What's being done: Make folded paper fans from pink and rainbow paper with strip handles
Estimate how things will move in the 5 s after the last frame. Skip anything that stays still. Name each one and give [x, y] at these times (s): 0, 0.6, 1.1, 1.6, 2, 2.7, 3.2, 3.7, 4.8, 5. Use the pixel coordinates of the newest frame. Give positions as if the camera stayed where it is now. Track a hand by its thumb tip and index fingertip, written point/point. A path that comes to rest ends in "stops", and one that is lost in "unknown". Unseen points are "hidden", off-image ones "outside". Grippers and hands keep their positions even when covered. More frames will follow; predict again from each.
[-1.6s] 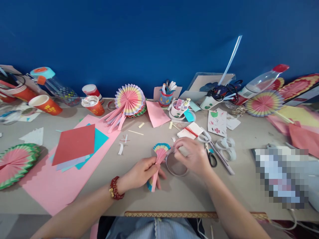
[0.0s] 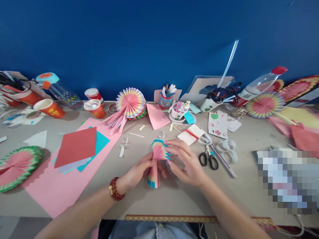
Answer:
pink pleated paper fan with blue and yellow rim: [157, 160] [155, 153] [156, 154] [159, 156] [160, 158] [161, 158] [163, 159] [163, 162] [160, 155] [159, 154]
left hand: [159, 159]/[164, 161] [151, 151]/[151, 154] [150, 151]/[149, 155] [152, 153]/[149, 157] [153, 154]/[152, 158] [155, 155]/[155, 157] [156, 159]/[158, 161] [158, 160]/[161, 159] [154, 155]/[154, 156] [154, 154]/[154, 155]
right hand: [172, 160]/[164, 150] [166, 184]/[166, 172] [168, 174]/[168, 171] [176, 164]/[173, 166] [177, 161]/[176, 163] [177, 159]/[176, 160] [176, 158]/[177, 158] [178, 154]/[178, 156] [178, 159]/[173, 161] [175, 159]/[172, 158]

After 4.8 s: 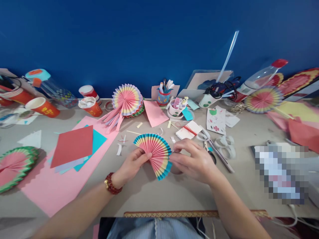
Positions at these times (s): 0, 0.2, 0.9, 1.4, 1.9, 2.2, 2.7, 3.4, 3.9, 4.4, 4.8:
pink pleated paper fan with blue and yellow rim: [157, 153] [156, 152] [155, 151] [155, 149] [157, 151] [156, 151] [155, 152] [155, 151] [162, 152] [145, 131] [148, 138]
left hand: [151, 152]/[152, 154] [151, 152]/[151, 153] [150, 152]/[152, 152] [150, 150]/[152, 152] [153, 153]/[153, 155] [157, 157]/[157, 155] [156, 155]/[157, 156] [156, 157]/[158, 155] [145, 146]/[146, 144] [132, 136]/[131, 131] [143, 147]/[146, 137]
right hand: [175, 156]/[171, 158] [172, 157]/[170, 156] [173, 156]/[168, 156] [172, 154]/[168, 156] [172, 156]/[169, 157] [169, 158]/[164, 157] [169, 156]/[166, 157] [169, 154]/[169, 133] [170, 149]/[166, 134] [177, 140]/[174, 132] [167, 149]/[164, 147]

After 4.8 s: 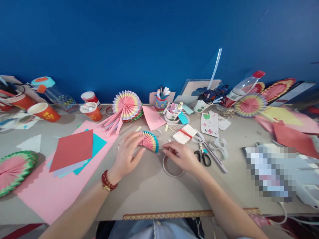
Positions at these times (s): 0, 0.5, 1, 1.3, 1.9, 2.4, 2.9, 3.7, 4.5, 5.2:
pink pleated paper fan with blue and yellow rim: [147, 141] [131, 134] [134, 133] stops
small pink paper sheet: [154, 118] [154, 118] [157, 119] [157, 110] [140, 176] [149, 176] [148, 171] [145, 166] stops
thin roll of double-sided tape: [173, 164] [174, 165] [175, 161] [176, 158] [177, 154] stops
left hand: [142, 149]/[145, 139] [144, 149]/[143, 139] [151, 124]/[151, 124] [148, 120]/[151, 115] [135, 156]/[140, 157] [140, 185]/[142, 181] [136, 166]/[139, 161] [150, 209]/[152, 175] [149, 205]/[151, 172] [150, 214]/[151, 174]
right hand: [165, 150]/[162, 149] [162, 155]/[161, 153] [167, 156]/[165, 152] [166, 156]/[164, 150] [157, 172]/[152, 169] [169, 176]/[169, 179] [165, 167]/[160, 164] [163, 165]/[158, 162] [162, 162]/[159, 158] [162, 168]/[156, 164]

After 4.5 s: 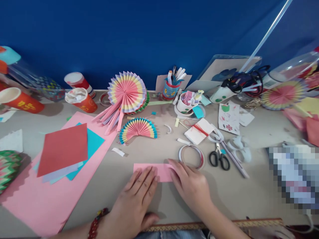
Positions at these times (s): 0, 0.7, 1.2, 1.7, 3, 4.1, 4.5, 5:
small pink paper sheet: [155, 173] [156, 172] [157, 175] [157, 179] [156, 184] [154, 177] [155, 176] [154, 173]
left hand: [158, 215]/[159, 178] [159, 223]/[159, 178] [157, 226]/[159, 180] [135, 213]/[138, 182] [143, 182]/[147, 174] [153, 214]/[158, 190] [158, 228]/[157, 189] [159, 228]/[156, 187]
right hand: [174, 168]/[169, 161] [173, 174]/[166, 168] [177, 191]/[171, 181] [183, 194]/[174, 181] [171, 180]/[163, 174] [170, 182]/[167, 183] [170, 180]/[165, 179] [170, 178]/[165, 177]

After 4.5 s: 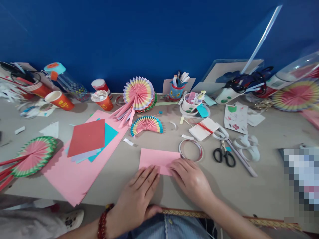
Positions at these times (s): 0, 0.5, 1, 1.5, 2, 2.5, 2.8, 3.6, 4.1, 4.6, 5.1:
small pink paper sheet: [159, 162] [159, 161] [159, 161] [160, 161] [160, 161] [161, 162] [160, 162] [163, 179] [156, 181] [156, 172] [154, 170]
left hand: [161, 209]/[161, 176] [162, 210]/[161, 174] [162, 209]/[161, 174] [162, 208]/[161, 172] [163, 214]/[160, 173] [154, 205]/[156, 171] [137, 191]/[141, 170] [150, 190]/[153, 178] [160, 178]/[163, 175] [145, 181]/[150, 178] [152, 200]/[158, 181]
right hand: [173, 168]/[170, 168] [173, 166]/[169, 167] [174, 166]/[172, 166] [178, 166]/[174, 166] [166, 186]/[162, 173] [186, 187]/[177, 177] [187, 187]/[178, 177] [200, 182]/[188, 171] [174, 179]/[170, 179] [170, 182]/[167, 181] [170, 174]/[168, 178]

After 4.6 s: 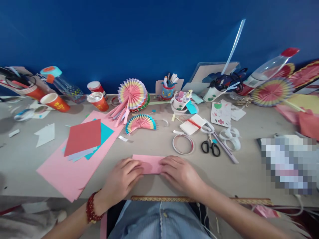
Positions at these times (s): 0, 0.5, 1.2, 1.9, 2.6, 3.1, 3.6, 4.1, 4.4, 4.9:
left hand: [140, 172]/[145, 171] [147, 189]/[151, 172] [152, 194]/[153, 171] [153, 193]/[152, 169] [154, 193]/[154, 170] [155, 194]/[153, 170] [156, 194]/[154, 170] [155, 193]/[154, 170] [156, 193]/[154, 169] [157, 196]/[154, 171]
right hand: [162, 172]/[160, 172] [162, 165]/[161, 169] [162, 163]/[161, 167] [162, 164]/[162, 166] [163, 162]/[164, 165] [163, 162]/[163, 164] [169, 165]/[169, 167] [170, 163]/[170, 167] [170, 163]/[169, 165] [171, 179]/[162, 172]

